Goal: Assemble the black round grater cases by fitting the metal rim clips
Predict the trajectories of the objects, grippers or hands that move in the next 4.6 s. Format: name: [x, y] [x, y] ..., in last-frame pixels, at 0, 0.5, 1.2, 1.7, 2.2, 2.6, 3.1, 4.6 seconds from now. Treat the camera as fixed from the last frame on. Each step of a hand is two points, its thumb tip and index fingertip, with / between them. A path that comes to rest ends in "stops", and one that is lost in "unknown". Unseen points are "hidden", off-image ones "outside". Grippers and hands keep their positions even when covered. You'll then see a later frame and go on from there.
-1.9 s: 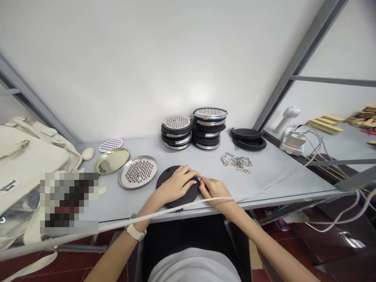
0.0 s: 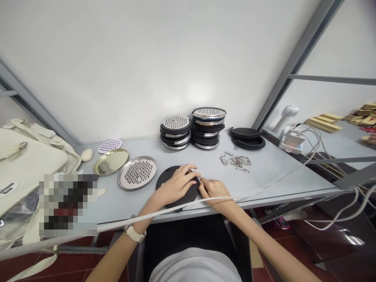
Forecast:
left hand: [196, 182]/[204, 176] [196, 183]/[207, 168] [196, 182]/[204, 169] [195, 182]/[204, 170] [195, 182]/[203, 170] [196, 182]/[204, 171] [196, 182]/[204, 171] [196, 182]/[204, 174]

